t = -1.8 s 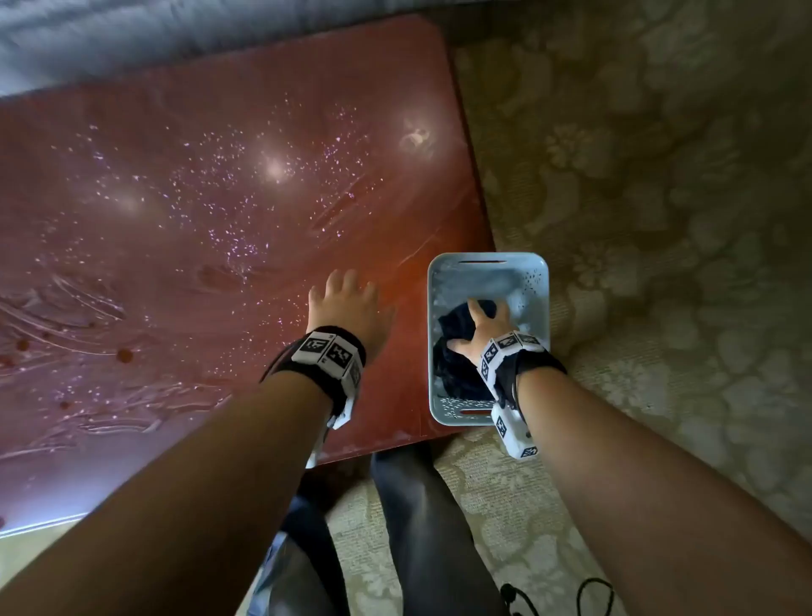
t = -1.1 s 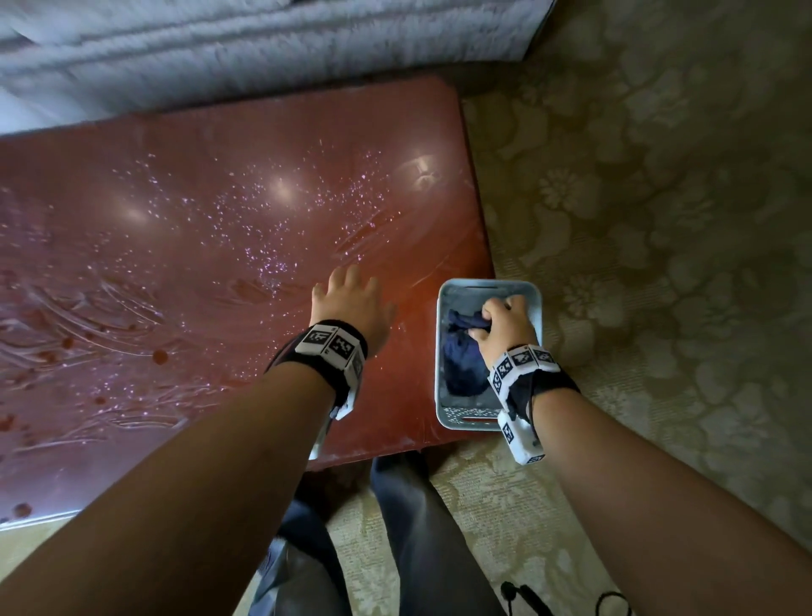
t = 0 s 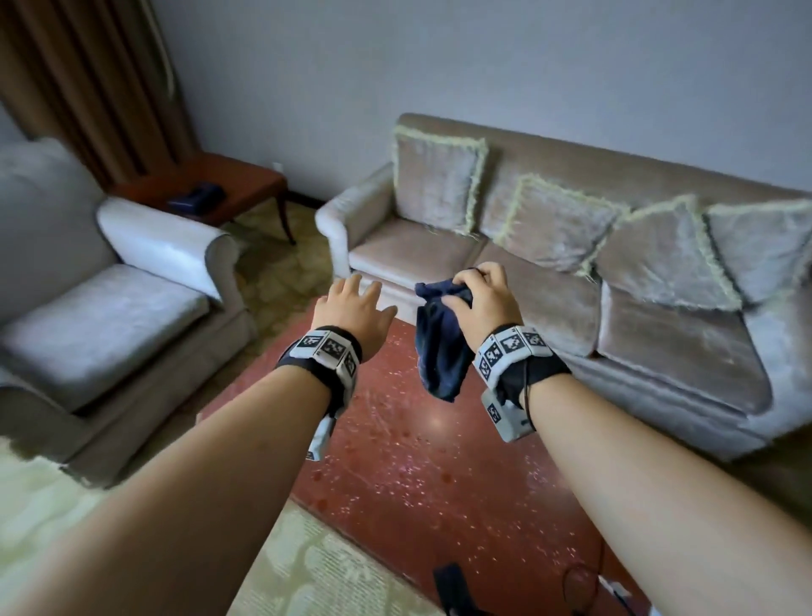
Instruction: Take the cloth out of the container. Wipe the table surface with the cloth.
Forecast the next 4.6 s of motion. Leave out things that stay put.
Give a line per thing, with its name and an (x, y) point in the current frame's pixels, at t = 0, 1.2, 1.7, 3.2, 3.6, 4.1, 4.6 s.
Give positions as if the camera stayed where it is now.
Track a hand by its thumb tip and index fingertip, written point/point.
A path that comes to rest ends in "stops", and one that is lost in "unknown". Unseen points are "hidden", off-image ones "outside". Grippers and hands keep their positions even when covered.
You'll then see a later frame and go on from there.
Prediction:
dark blue cloth: (443, 338) (247, 232) (253, 216) (252, 380) (264, 388) (237, 418) (240, 408)
left hand: (391, 304)/(375, 288) (186, 213)/(179, 208) (222, 197)/(225, 192) (235, 369)/(239, 363) (240, 382)/(252, 373) (235, 387)/(249, 375) (230, 389)/(245, 379)
right hand: (447, 300)/(455, 290) (248, 206)/(255, 203) (270, 201)/(275, 202) (258, 372)/(270, 364) (242, 387)/(267, 373) (209, 420)/(229, 405) (220, 404)/(246, 393)

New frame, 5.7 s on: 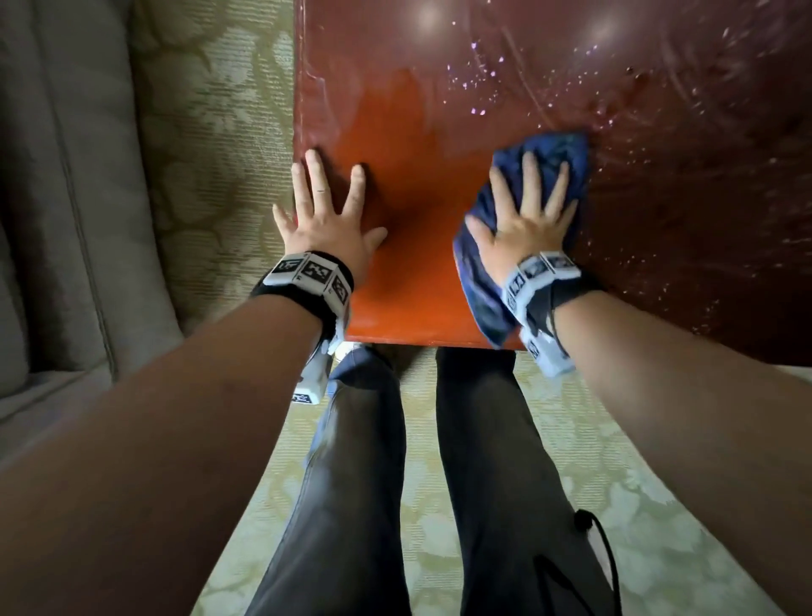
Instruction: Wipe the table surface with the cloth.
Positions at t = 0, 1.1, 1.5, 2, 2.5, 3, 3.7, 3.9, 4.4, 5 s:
dark blue cloth: (520, 229) (601, 266) (571, 222) (627, 230) (656, 256) (664, 294) (726, 278) (704, 250) (746, 277) (780, 279)
left hand: (384, 225)/(354, 162) (468, 215)/(416, 172) (484, 216)/(434, 171) (513, 246)/(484, 192) (528, 252)/(506, 198) (540, 239)/(505, 192) (614, 263)/(590, 216) (616, 269)/(596, 220) (619, 267)/(594, 219) (630, 255)/(594, 213)
right hand: (468, 218)/(493, 171) (559, 281)/(556, 239) (521, 248)/(528, 207) (573, 210)/(599, 167) (616, 228)/(644, 189) (618, 311)/(624, 270) (683, 276)/(692, 236) (649, 241)/(672, 196) (703, 259)/(727, 221) (735, 265)/(753, 228)

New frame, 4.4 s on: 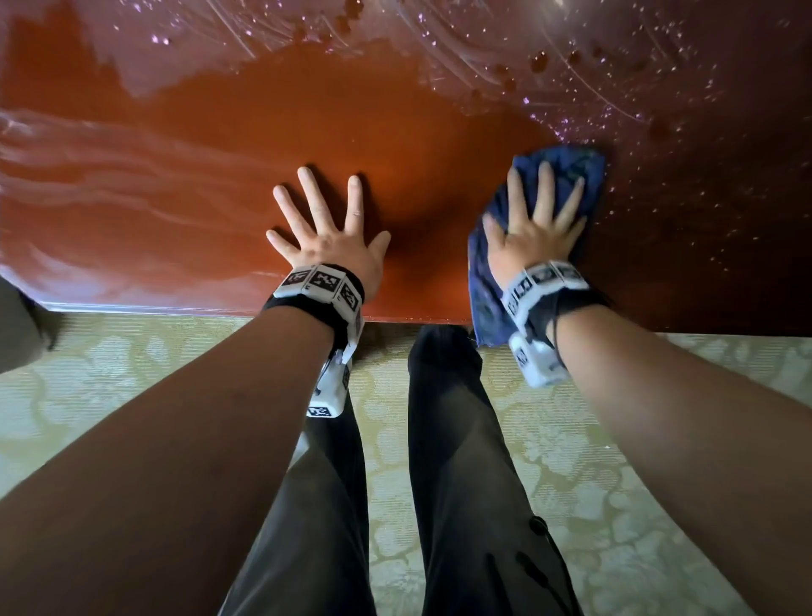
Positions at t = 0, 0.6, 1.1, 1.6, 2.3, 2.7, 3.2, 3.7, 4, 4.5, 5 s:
dark blue cloth: (532, 236) (568, 238) (573, 254) (583, 245) (606, 236) (603, 238) (500, 194) (544, 230) (466, 255) (442, 201) (430, 225)
left hand: (386, 226)/(350, 172) (399, 212)/(352, 164) (466, 188)/(418, 139) (494, 186)/(448, 138) (508, 179)/(461, 134) (509, 197)/(460, 137) (407, 209)/(359, 144) (390, 210)/(344, 148) (376, 214)/(341, 154) (350, 221)/(317, 165) (351, 221)/(316, 163)
right hand: (485, 217)/(512, 173) (522, 223)/(542, 182) (530, 271)/(535, 230) (540, 261)/(543, 217) (559, 261)/(569, 212) (556, 238)/(598, 189) (447, 206)/(482, 148) (511, 198)/(556, 157) (435, 281)/(439, 229) (384, 208)/(420, 153) (368, 241)/(384, 190)

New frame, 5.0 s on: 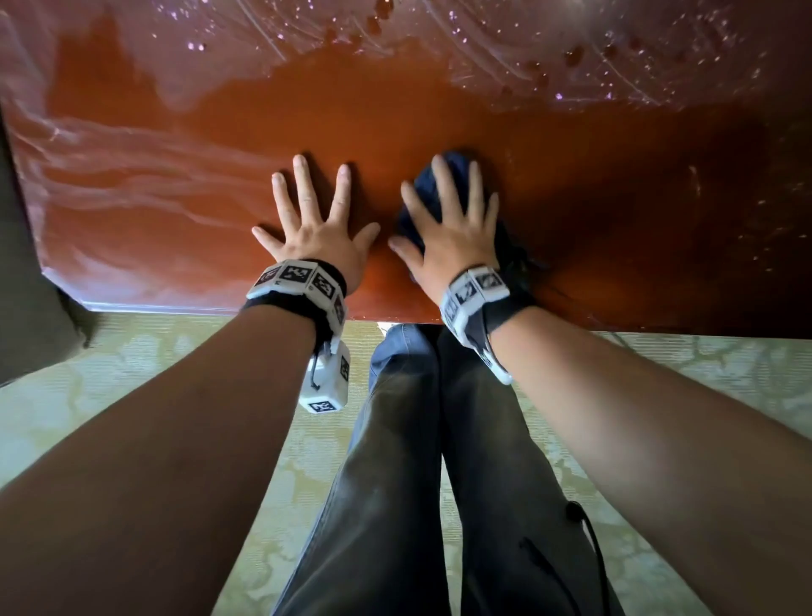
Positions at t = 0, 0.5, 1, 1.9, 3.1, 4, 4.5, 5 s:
dark blue cloth: (457, 225) (465, 205) (502, 213) (666, 256) (656, 210) (582, 296) (601, 273) (600, 272)
left hand: (378, 221)/(344, 164) (375, 223)/(344, 166) (374, 220)/(341, 166) (519, 210)/(467, 167) (529, 236)/(505, 188) (475, 271)/(453, 223) stops
right hand: (395, 241)/(411, 190) (403, 213)/(429, 158) (444, 196)/(479, 142) (639, 215)/(682, 177) (602, 202)/(624, 151) (539, 321)/(543, 279) (549, 265)/(583, 215) (561, 280)/(573, 240)

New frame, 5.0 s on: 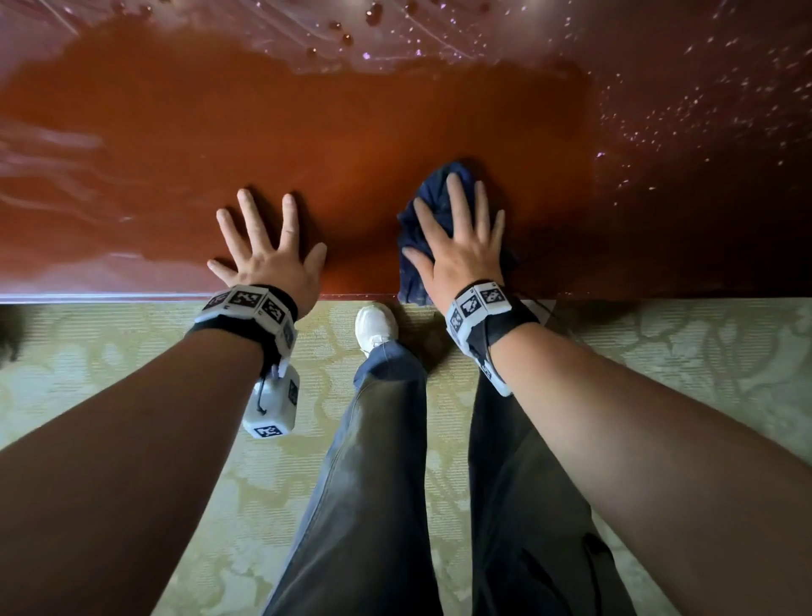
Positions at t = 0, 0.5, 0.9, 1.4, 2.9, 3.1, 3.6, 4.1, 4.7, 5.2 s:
dark blue cloth: (449, 238) (557, 259) (630, 200) (657, 208) (656, 252) (731, 233) (747, 236) (747, 240) (738, 258) (757, 243)
left hand: (322, 241)/(287, 194) (466, 202)/(421, 158) (527, 209)/(497, 160) (520, 204)/(484, 155) (553, 179)/(508, 139) (609, 174)/(568, 127) (636, 162)/(592, 119) (638, 166)/(596, 118) (627, 185)/(601, 129) (663, 170)/(619, 128)
right hand: (408, 248)/(421, 207) (520, 286)/(526, 241) (590, 169)/(613, 121) (614, 193)/(627, 143) (619, 273)/(622, 228) (692, 230)/(710, 189) (709, 238)/(723, 196) (706, 249)/(714, 204) (701, 259)/(712, 221) (725, 244)/(732, 210)

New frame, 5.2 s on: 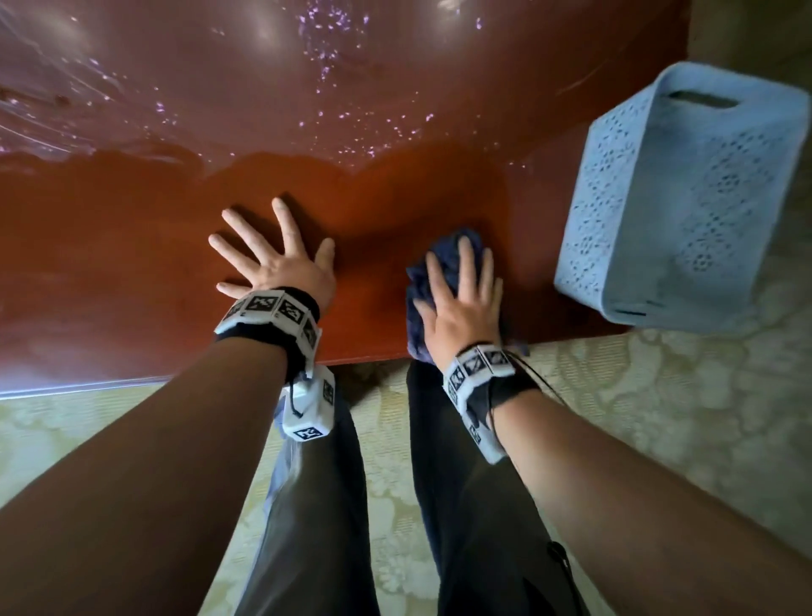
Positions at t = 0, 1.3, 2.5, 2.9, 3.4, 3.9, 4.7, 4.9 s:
dark blue cloth: (452, 297) (480, 215) (341, 204) (196, 188) (164, 140) (193, 139) (54, 172) (144, 229)
left hand: (329, 237)/(277, 199) (320, 248)/(266, 204) (160, 254)/(100, 221) (114, 252)/(56, 218) (89, 247)/(26, 213) (36, 247)/outside outside outside
right hand: (417, 302)/(430, 265) (445, 194)/(462, 146) (311, 211)/(315, 158) (167, 216)/(165, 160) (126, 155)/(128, 95) (143, 138)/(153, 78) (20, 206)/(9, 148) (116, 255)/(112, 201)

